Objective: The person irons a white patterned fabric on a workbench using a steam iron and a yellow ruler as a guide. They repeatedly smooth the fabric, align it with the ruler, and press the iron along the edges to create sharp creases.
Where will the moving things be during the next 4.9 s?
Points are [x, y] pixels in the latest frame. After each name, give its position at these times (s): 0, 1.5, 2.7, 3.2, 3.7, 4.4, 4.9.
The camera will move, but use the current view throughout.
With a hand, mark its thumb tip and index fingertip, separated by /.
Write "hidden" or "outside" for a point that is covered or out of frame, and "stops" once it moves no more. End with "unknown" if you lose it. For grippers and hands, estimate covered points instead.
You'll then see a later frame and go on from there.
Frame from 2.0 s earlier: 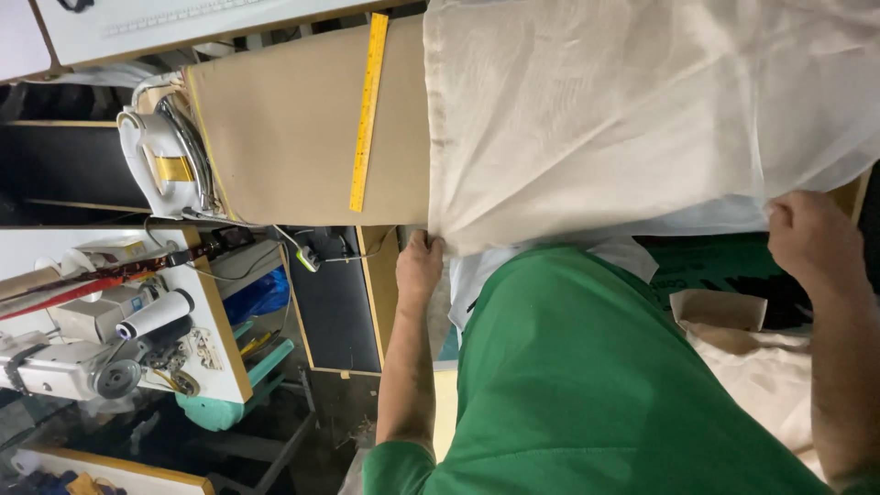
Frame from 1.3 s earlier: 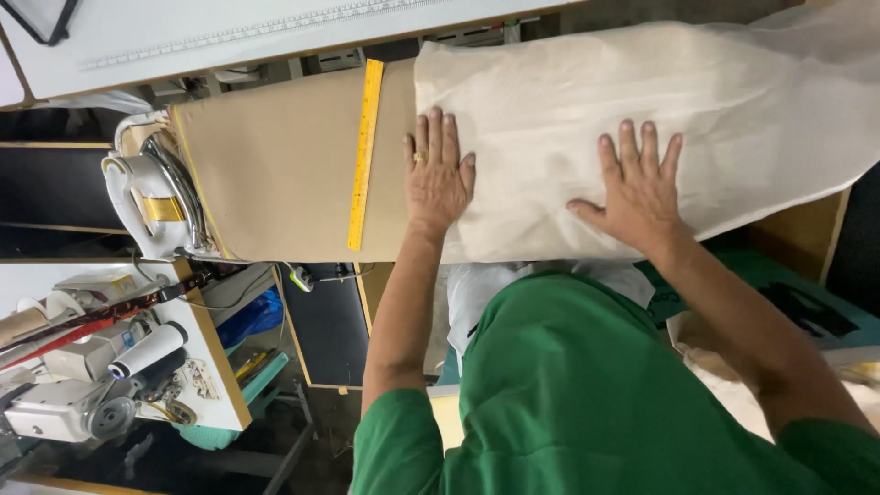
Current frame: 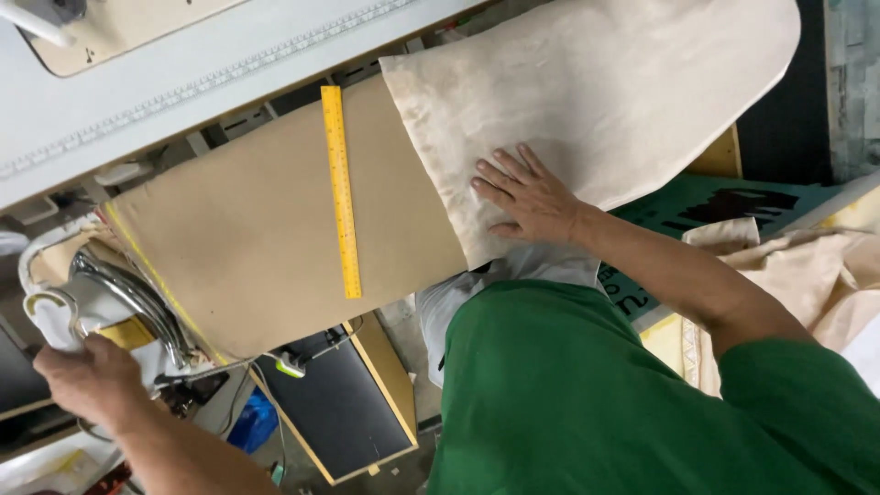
white and chrome iron: [107, 323] [437, 199] [434, 144] [472, 124] [560, 103] [494, 254] [457, 232]
left hand: [82, 347]/[65, 353] [458, 221]/[432, 236] [417, 147]/[398, 170] [451, 125]/[416, 128] [558, 100]/[521, 117] [491, 267]/[471, 284] [472, 251]/[447, 265]
right hand: [488, 232]/[473, 180] [399, 101]/[368, 77] [462, 69]/[450, 21] [533, 100]/[526, 43] [613, 78]/[619, 21] [544, 105]/[527, 62] [405, 101]/[375, 67]

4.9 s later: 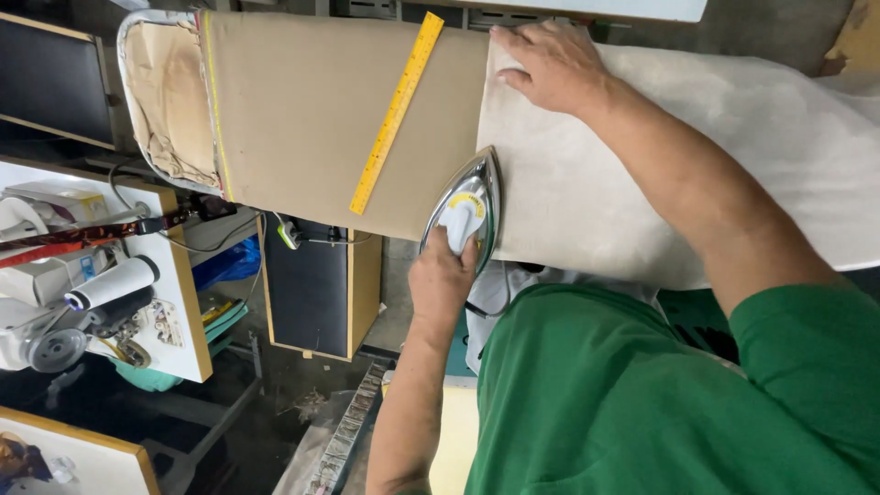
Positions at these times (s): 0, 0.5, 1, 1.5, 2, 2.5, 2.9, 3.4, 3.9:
white and chrome iron: [465, 217] [462, 235] [462, 157] [478, 98] [468, 110] [469, 187] [459, 237] [475, 144] [501, 108]
yellow ruler: [396, 114] [394, 115] [527, 55] [562, 171] [560, 188] [558, 195] [560, 191] [558, 189] [582, 183]
left hand: [473, 240]/[446, 238] [471, 260]/[443, 245] [467, 181]/[440, 178] [481, 92]/[452, 100] [474, 88]/[449, 98] [471, 186]/[449, 181] [460, 250]/[437, 240] [480, 140]/[450, 145] [512, 110]/[479, 107]
right hand: [502, 74]/[495, 27] [423, 69]/[409, 69] [562, 132]/[565, 132] [548, 234]/[547, 243] [538, 239]/[560, 171] [534, 242]/[561, 169] [533, 243]/[560, 170] [529, 243]/[557, 171] [548, 242]/[581, 170]

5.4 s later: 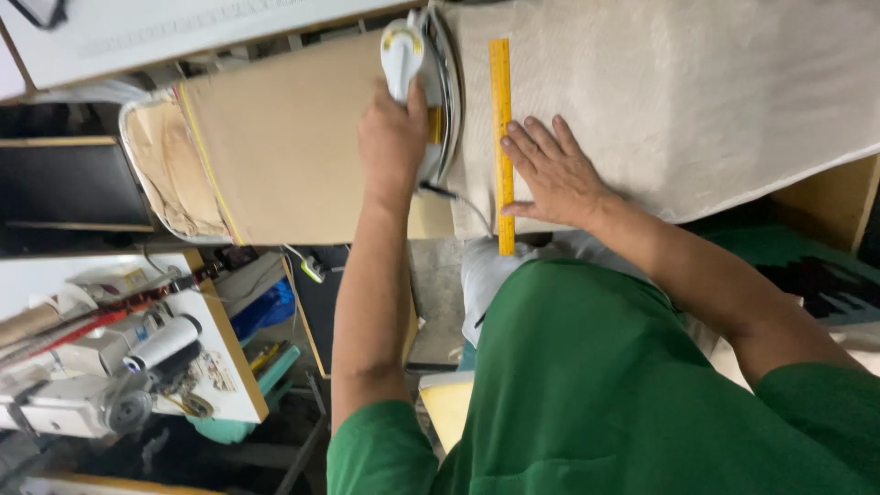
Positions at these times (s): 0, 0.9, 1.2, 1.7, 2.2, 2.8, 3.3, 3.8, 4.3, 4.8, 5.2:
white and chrome iron: [419, 94] [433, 168] [413, 112] [318, 200] [161, 210] [159, 171] stops
yellow ruler: [503, 147] [492, 151] [477, 144] [447, 125] [438, 118] [442, 121] [402, 117] [352, 129] stops
white patterned fabric: [646, 110] [646, 110] [646, 110] [646, 110] [646, 110] [646, 110] [646, 110] [646, 110] [666, 100] [697, 91] [686, 97]
left hand: [418, 83]/[398, 99] [436, 177]/[410, 181] [414, 111]/[389, 124] [316, 201]/[304, 210] [161, 201]/[161, 215] [140, 159]/[143, 170] [415, 212]/[402, 176] [412, 168]/[398, 144] [473, 157]/[464, 170] [490, 233]/[486, 235] [468, 208]/[458, 204]
right hand: [499, 212]/[502, 138] [491, 217]/[490, 142] [479, 212]/[477, 137] [453, 192]/[445, 116] [454, 188]/[444, 109] [453, 185]/[446, 114] [405, 165]/[391, 115] [866, 20]/outside outside outside [836, 127]/[865, 100]

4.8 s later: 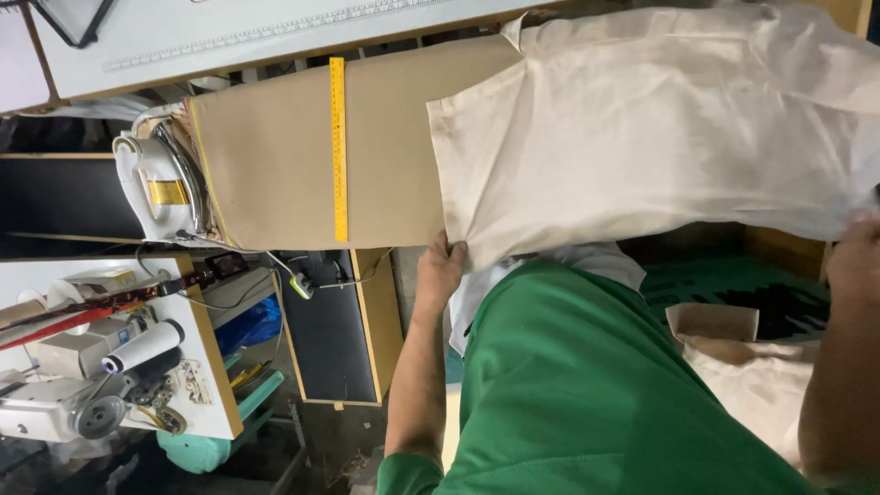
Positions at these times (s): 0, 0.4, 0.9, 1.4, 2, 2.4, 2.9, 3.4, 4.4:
white and chrome iron: [159, 187] [159, 187] [159, 187] [159, 187] [158, 196] [307, 248] [428, 168] [434, 140] [415, 170]
white patterned fabric: [653, 131] [636, 133] [626, 133] stops
left hand: [459, 245]/[457, 248] [439, 221]/[431, 217] [465, 150]/[439, 114] [185, 202]/[141, 198] [148, 208]/[137, 217] [304, 270]/[290, 273] [425, 179]/[407, 186] [433, 149]/[409, 147] [435, 163]/[407, 178]
right hand: [876, 219]/[843, 217] [753, 155]/[772, 132] [595, 167]/[618, 115] [457, 153]/[459, 115] [444, 117]/[436, 81] [463, 112]/[454, 76] [490, 116]/[485, 69] [494, 115]/[493, 64] [357, 105]/[361, 114]

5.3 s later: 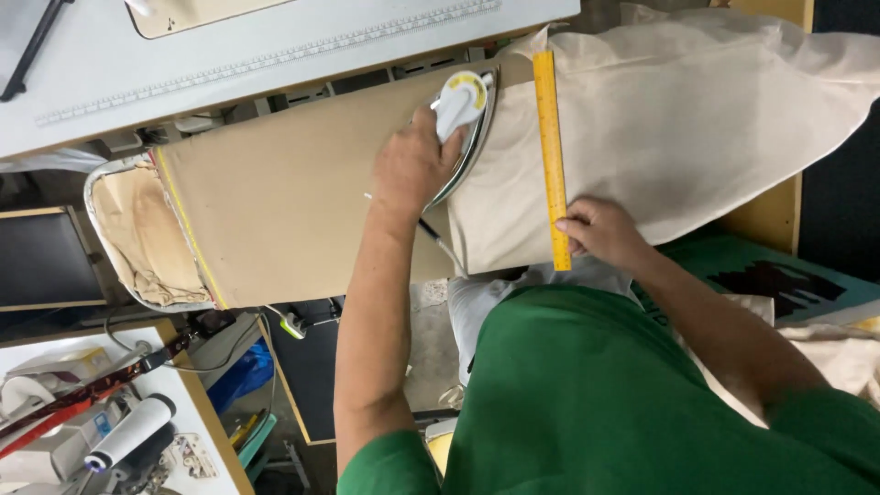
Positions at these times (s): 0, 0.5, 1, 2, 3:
white and chrome iron: [457, 131] [501, 151] [466, 151] [441, 165] [424, 193]
yellow ruler: [553, 161] [560, 165] [553, 182] [507, 174] [479, 177]
left hand: [465, 130]/[430, 132] [523, 162]/[487, 164] [476, 148]/[446, 163] [444, 167]/[418, 181] [429, 200]/[399, 206]
right hand: [558, 222]/[561, 220] [559, 226]/[559, 221] [554, 241]/[552, 238] [497, 208]/[495, 136] [476, 216]/[467, 145]

